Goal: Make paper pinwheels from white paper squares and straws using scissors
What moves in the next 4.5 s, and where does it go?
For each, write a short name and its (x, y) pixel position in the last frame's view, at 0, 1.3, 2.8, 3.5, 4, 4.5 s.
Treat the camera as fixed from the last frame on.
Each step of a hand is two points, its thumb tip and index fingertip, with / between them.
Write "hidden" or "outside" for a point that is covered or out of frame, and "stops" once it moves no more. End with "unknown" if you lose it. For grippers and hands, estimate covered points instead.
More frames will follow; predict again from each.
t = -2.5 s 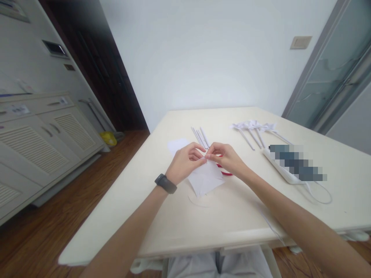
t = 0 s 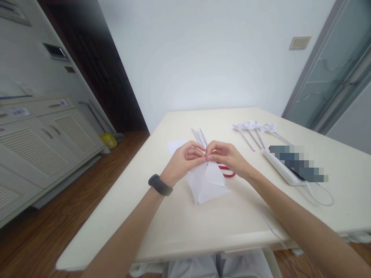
white paper square with diagonal cuts: (205, 180) (198, 177) (191, 167) (190, 166) (190, 166) (190, 162)
red-handled scissors: (224, 169) (224, 169) (215, 152) (210, 157) (208, 155) (211, 155)
left hand: (209, 158)/(205, 151) (207, 156)/(205, 157) (199, 148)/(197, 148) stops
right hand: (209, 157)/(209, 158) (208, 154)/(207, 156) (219, 158)/(219, 151) (204, 159)/(212, 152) (205, 159)/(211, 153) (205, 156)/(215, 154)

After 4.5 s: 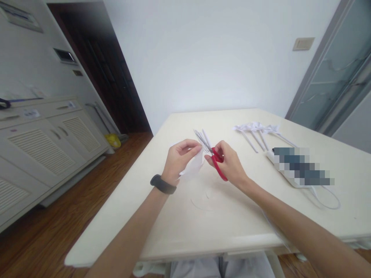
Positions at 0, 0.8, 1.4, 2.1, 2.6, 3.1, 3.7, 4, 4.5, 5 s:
white paper square with diagonal cuts: (194, 163) (202, 172) (199, 166) (202, 159) (206, 159) (206, 161) (205, 160) (206, 160) (203, 159) (206, 163)
red-handled scissors: (214, 156) (223, 164) (223, 168) stops
left hand: (201, 147)/(201, 148) (203, 153)/(202, 151) (195, 149)/(194, 146) (197, 150)/(194, 146) (205, 156)/(203, 150) (206, 162)/(204, 153) (205, 160)/(203, 152) (204, 160)/(204, 152) (202, 160)/(202, 152) (207, 162)/(203, 155)
right hand: (208, 157)/(217, 155) (223, 166)/(225, 163) (219, 153)/(215, 158) (218, 153)/(218, 157) (219, 150)/(219, 154) (220, 153)/(218, 156) (222, 150)/(218, 156) (222, 148)/(216, 155) (217, 151)/(217, 155) (216, 153)/(218, 156)

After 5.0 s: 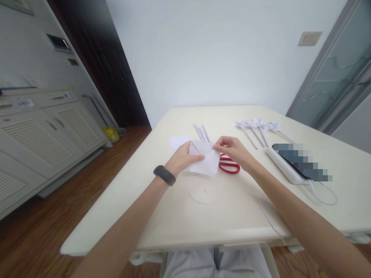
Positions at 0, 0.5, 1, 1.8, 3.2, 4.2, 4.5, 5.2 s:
left hand: (207, 156)/(203, 148) (205, 156)/(201, 148) (205, 152)/(202, 144) (208, 152)/(209, 147) (207, 146)/(208, 147) (208, 151)/(207, 148) stops
right hand: (216, 146)/(218, 150) (216, 147)/(215, 148) (220, 144)/(217, 143) (214, 147)/(210, 148) stops

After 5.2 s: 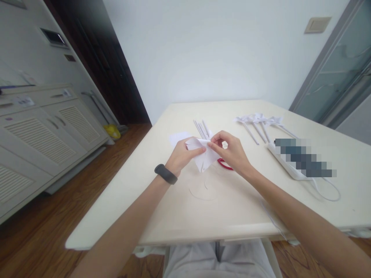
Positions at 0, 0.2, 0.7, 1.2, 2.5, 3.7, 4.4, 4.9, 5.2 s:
white paper square with diagonal cuts: (203, 151) (203, 150) (203, 150) (203, 150) (200, 143) (201, 143) (199, 141) (197, 140) (200, 141)
left hand: (207, 148)/(206, 144) (208, 147)/(207, 143) (207, 147)/(206, 143) (207, 148)/(205, 141) (198, 143)/(195, 137) (199, 144)/(196, 138) (196, 143)/(194, 136) (195, 141)/(192, 136) (199, 141)/(196, 134)
right hand: (212, 143)/(213, 145) (212, 143)/(213, 145) (212, 144)/(213, 146) (211, 144)/(212, 146) (215, 142)/(219, 148) (218, 146)/(216, 148) (219, 144)/(216, 147) (218, 139)/(216, 142) (222, 133)/(216, 142)

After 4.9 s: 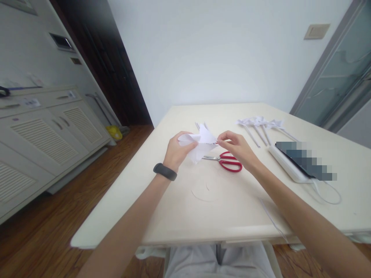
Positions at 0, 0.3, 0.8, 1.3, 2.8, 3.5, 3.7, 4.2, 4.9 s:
white paper square with diagonal cuts: (200, 142) (203, 143) (207, 146) (209, 147) (210, 147) (202, 143) (201, 144) (204, 144) (206, 145)
left hand: (198, 143)/(195, 138) (202, 143)/(199, 136) (206, 147)/(204, 139) (208, 148)/(206, 140) (209, 147)/(207, 139) (200, 143)/(198, 136) (199, 142)/(197, 135) (202, 145)/(201, 137) (203, 148)/(204, 138)
right hand: (220, 142)/(219, 144) (225, 135)/(218, 144) (213, 149)/(212, 144) (213, 145)/(210, 143) (213, 145)/(214, 143) (212, 154)/(215, 143) (207, 161)/(207, 157) (209, 149)/(211, 149) (211, 148)/(212, 148)

